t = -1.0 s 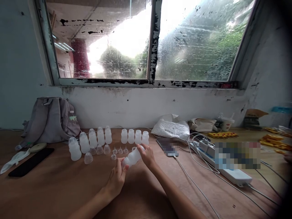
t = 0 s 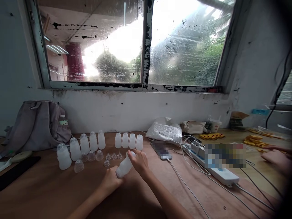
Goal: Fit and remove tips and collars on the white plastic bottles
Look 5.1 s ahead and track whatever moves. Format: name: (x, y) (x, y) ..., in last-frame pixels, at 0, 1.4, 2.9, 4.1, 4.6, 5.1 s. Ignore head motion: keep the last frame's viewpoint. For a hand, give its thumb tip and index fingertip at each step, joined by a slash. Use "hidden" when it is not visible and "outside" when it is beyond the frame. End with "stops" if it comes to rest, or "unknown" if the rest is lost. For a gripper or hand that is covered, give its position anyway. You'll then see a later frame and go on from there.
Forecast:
white plastic bottle: (126, 165) (133, 156) (129, 163) (132, 150) (129, 149) (116, 138)
clear dome cap: (115, 175) (89, 168) (88, 164) stops
white screw collar: (120, 173) (127, 159) (123, 170) stops
left hand: (122, 179)/(121, 176) (92, 171)/(91, 163) (128, 174)/(128, 175) (119, 163)/(116, 167) (123, 152)/(120, 146) (113, 135)/(112, 135)
right hand: (130, 151)/(131, 156) (140, 146)/(139, 150) (135, 151)/(134, 154) (140, 146)/(136, 152) (136, 147)/(133, 151) (132, 149)/(133, 150)

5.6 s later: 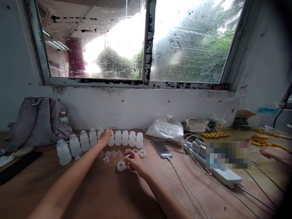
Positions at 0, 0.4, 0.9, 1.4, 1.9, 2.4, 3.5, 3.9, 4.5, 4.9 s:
white plastic bottle: (100, 134) (100, 134) (100, 134) (100, 134) (100, 134) (100, 134) (100, 134) (100, 134) (100, 134) (99, 140)
white screw collar: (121, 166) (121, 166) (121, 164) (122, 163) (122, 164) (122, 169) (128, 171) (131, 169) (137, 159) (136, 159)
clear silicone nipple: hidden hidden hidden hidden (121, 165) (121, 168) (113, 159) stops
left hand: (112, 134)/(112, 135) (114, 136)/(115, 132) (120, 163)/(121, 161) (118, 165)/(122, 162) (116, 166)/(122, 163) (118, 170)/(122, 168) (115, 160)/(115, 156) (114, 159)/(113, 157) (114, 158)/(112, 153) (106, 136)/(106, 131)
right hand: (126, 158)/(126, 155) (123, 166)/(123, 159) (121, 170)/(121, 161) (122, 170)/(121, 160) (122, 173)/(120, 162) (124, 178)/(119, 167) (131, 178)/(129, 168) (134, 176)/(132, 166) (136, 165)/(139, 156) (134, 161)/(138, 149)

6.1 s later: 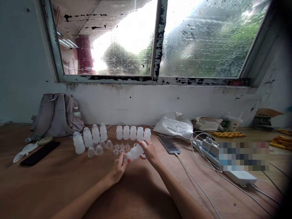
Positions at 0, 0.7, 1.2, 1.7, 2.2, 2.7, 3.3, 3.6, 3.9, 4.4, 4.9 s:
white plastic bottle: (136, 151) (142, 145) (142, 145) (141, 146) (135, 150) (136, 152) (138, 147) (143, 141) (140, 139) (132, 139) (112, 132)
clear dome cap: (125, 159) hidden hidden hidden (107, 150) stops
white screw collar: (129, 156) (135, 145) (135, 146) (134, 147) (128, 151) (130, 159) (130, 150) (126, 162) stops
clear silicone nipple: hidden (131, 146) (131, 146) (130, 147) hidden hidden (127, 151) (126, 160) stops
left hand: (129, 158)/(128, 161) (130, 203)/(134, 188) (121, 197)/(121, 206) (113, 148)/(111, 146) (134, 155)/(131, 148) (133, 155)/(136, 158) (124, 147)/(124, 155) (125, 150)/(123, 158) (126, 143)/(125, 142) (128, 131)/(127, 132) (113, 127)/(112, 128)
right hand: (141, 141)/(140, 146) (148, 137)/(146, 141) (147, 138)/(146, 141) (146, 139)/(146, 143) (140, 141)/(140, 145) (140, 143)/(139, 145) (145, 139)/(145, 142) (151, 136)/(149, 138) (146, 137)/(143, 139) (140, 138)/(135, 142) (132, 155)/(133, 152)

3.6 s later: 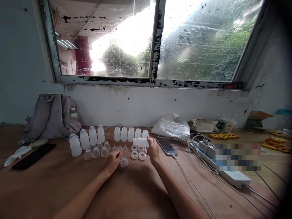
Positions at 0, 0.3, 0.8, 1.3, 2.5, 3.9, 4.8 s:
white plastic bottle: (141, 142) (138, 140) (130, 141) (110, 134) stops
white screw collar: (124, 162) (124, 162) (124, 162) (124, 162) (130, 154) (149, 154) (148, 154)
clear silicone nipple: (124, 161) (124, 161) (124, 161) (124, 161) (128, 154) (126, 153) (125, 154)
left hand: (123, 152)/(121, 160) (123, 145)/(123, 144) (126, 133)/(125, 134) (110, 129)/(110, 129) (128, 154)/(130, 153) (127, 155)/(128, 150) (104, 123)/(103, 120)
right hand: (149, 138)/(147, 140) (144, 139)/(141, 141) (138, 140)/(133, 144) (130, 157)/(130, 154) (130, 159)/(130, 152) (151, 154)/(150, 149) (145, 149)/(146, 145)

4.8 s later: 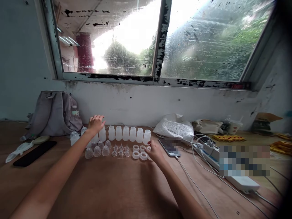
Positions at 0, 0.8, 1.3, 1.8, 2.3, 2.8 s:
white plastic bottle: (102, 134) (118, 138) (132, 154) (146, 143) (142, 146) (135, 151)
clear dome cap: (101, 125) (110, 128) (120, 157) (92, 163) (90, 163) (87, 163)
white screw collar: hidden (113, 131) (124, 156) (139, 143) (135, 147) (128, 152)
left hand: (105, 122)/(104, 119) (112, 127)/(114, 123) (128, 160)/(128, 148) (96, 166)/(95, 160) (95, 158)/(95, 150) (130, 154)/(128, 150)
right hand: (146, 149)/(147, 145) (138, 141)/(131, 141) (134, 145)/(135, 149) (154, 137)/(152, 141) (148, 139)/(146, 143) (138, 145)/(139, 147)

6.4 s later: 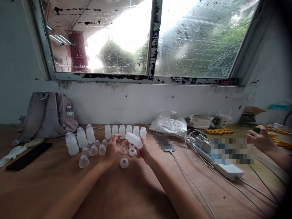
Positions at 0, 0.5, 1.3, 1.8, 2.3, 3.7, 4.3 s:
white plastic bottle: (122, 134) (109, 128) (101, 133) stops
white screw collar: (124, 163) (124, 163) (124, 163) (125, 162) (123, 161) (130, 160) (133, 158)
clear silicone nipple: (124, 162) (124, 162) (124, 162) (125, 161) (122, 162) (110, 157) (110, 157)
left hand: (126, 142)/(123, 139) (109, 123)/(107, 124) (103, 128)/(101, 129) (120, 144)/(119, 143) (123, 161)/(124, 162) (113, 158)/(109, 157) (109, 147)/(108, 146)

